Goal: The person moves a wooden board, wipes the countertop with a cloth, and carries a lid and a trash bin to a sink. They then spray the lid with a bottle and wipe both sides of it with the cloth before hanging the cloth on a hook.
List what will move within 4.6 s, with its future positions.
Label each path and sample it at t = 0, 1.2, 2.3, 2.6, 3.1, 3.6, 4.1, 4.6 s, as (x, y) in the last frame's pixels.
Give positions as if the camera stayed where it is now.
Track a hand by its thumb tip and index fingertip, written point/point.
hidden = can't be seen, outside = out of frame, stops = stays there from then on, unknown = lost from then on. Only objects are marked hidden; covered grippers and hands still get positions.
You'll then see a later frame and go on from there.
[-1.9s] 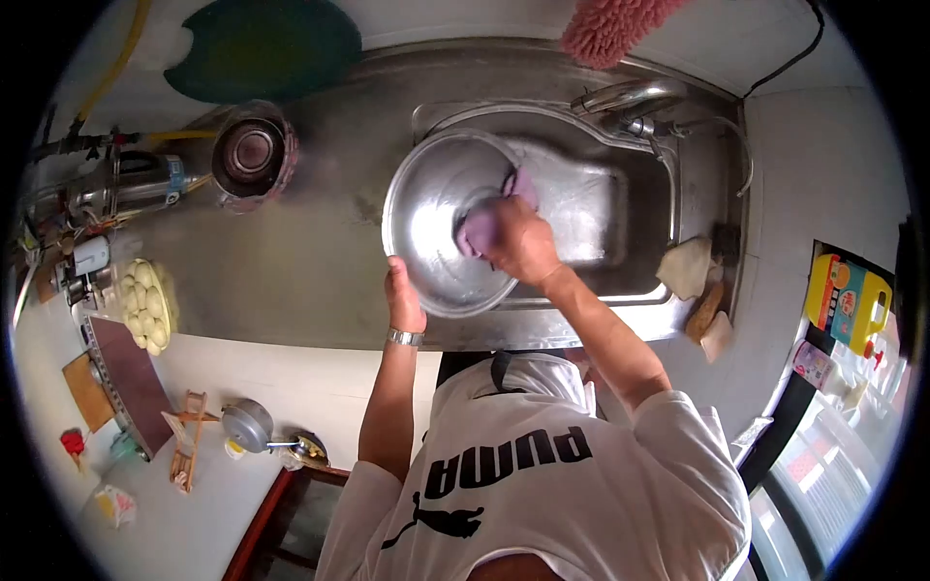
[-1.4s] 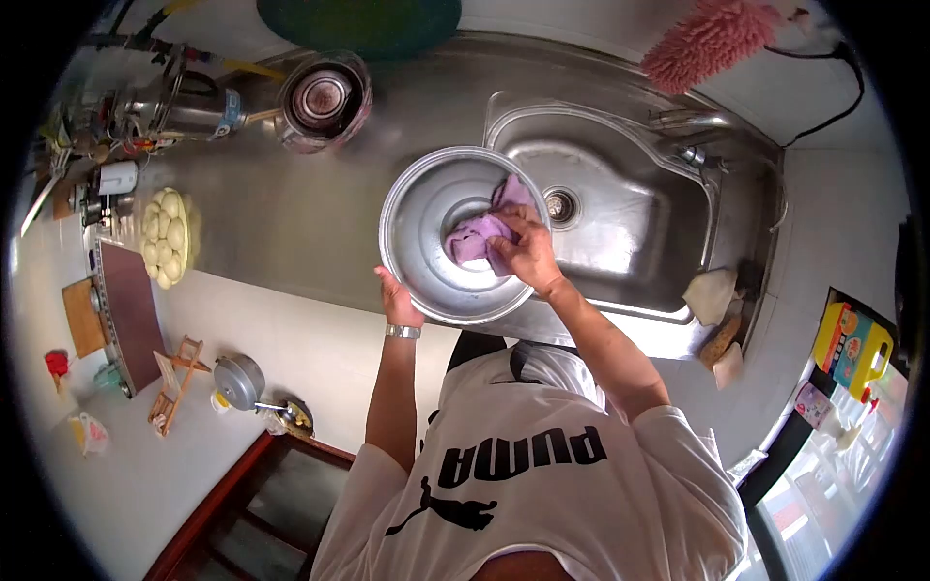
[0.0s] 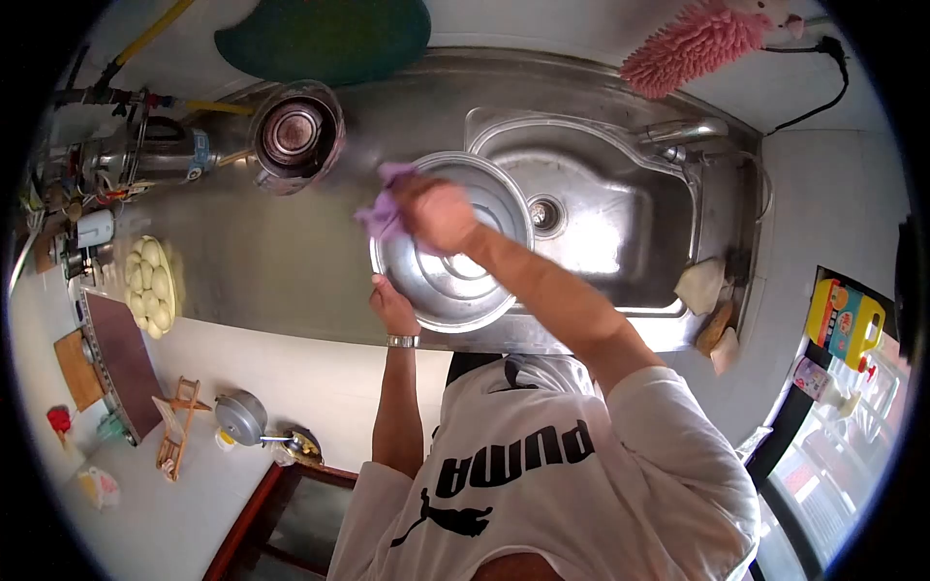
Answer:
round steel lid with black knob: (452, 241) (465, 247) (475, 228) (469, 231) (476, 224) (473, 221) (473, 238) (462, 231)
purple cloth: (389, 206) (448, 203) (509, 281) (539, 264) (501, 284) (477, 280) (440, 210) (465, 169)
left hand: (375, 269)/(399, 282) (389, 274)/(412, 283) (405, 249)/(419, 248) (391, 254)/(412, 252) (410, 255)/(423, 254) (401, 256)/(412, 249) (434, 258)/(429, 272) (449, 256)/(435, 258)
right hand: (412, 212)/(408, 195) (464, 215)/(459, 197) (532, 284)/(530, 257) (546, 275)/(555, 247) (508, 302)/(501, 284) (482, 288)/(474, 259) (434, 181)/(440, 149) (474, 142)/(469, 115)

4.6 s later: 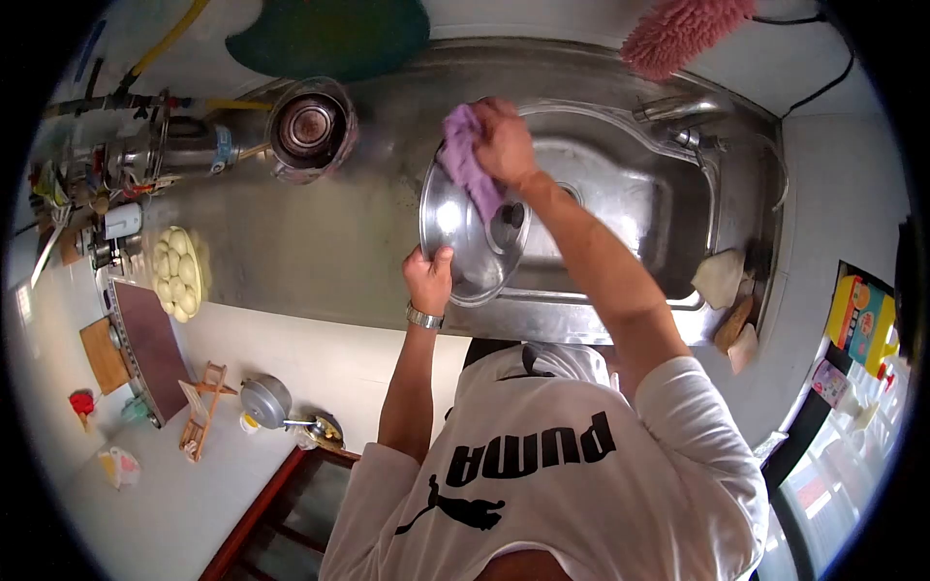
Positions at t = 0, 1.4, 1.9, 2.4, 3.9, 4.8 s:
round steel lid with black knob: (472, 218) (487, 240) (473, 216) (482, 225) (498, 218) (476, 203)
purple cloth: (468, 157) (483, 195) (559, 205) (481, 150) (528, 153) (499, 140)
left hand: (451, 241)/(441, 243) (473, 179)/(440, 177) (392, 205)/(397, 232) (395, 222)/(399, 249) (455, 176)/(426, 184) (410, 207)/(416, 235)
right hand: (475, 130)/(470, 104) (494, 175)/(475, 151) (554, 194)/(551, 180) (493, 138)/(484, 117) (533, 141)/(520, 118) (494, 161)/(511, 133)

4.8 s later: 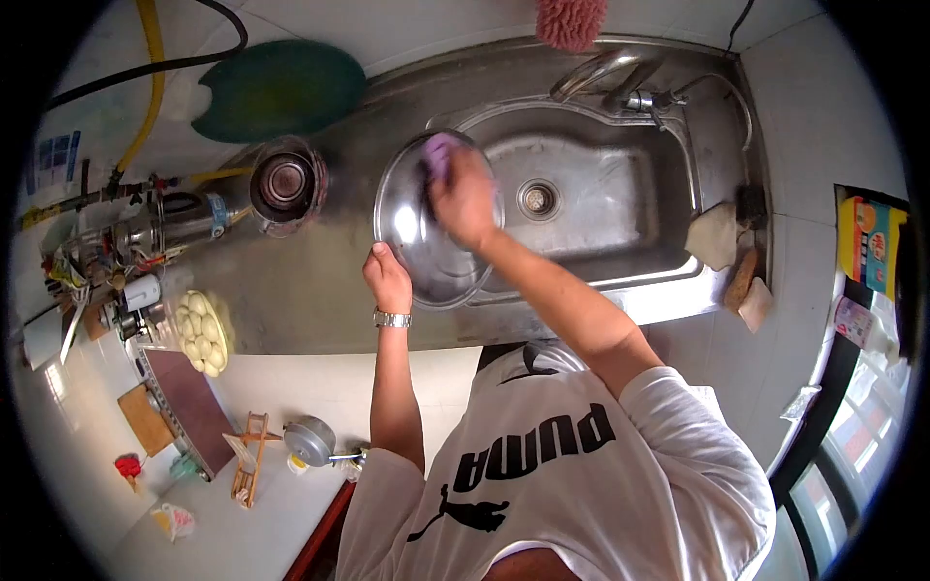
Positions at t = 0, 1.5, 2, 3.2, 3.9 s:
purple cloth: (440, 157) (413, 180) (482, 159) (463, 258) (502, 232)
left hand: (376, 237)/(390, 261) (364, 264)/(384, 280) (370, 255)/(391, 261) (372, 257)/(396, 259) (387, 242)/(408, 262)
right hand: (440, 178)/(450, 147) (438, 190)/(419, 180) (489, 170)/(484, 158) (469, 282)/(465, 254) (509, 213)/(503, 210)

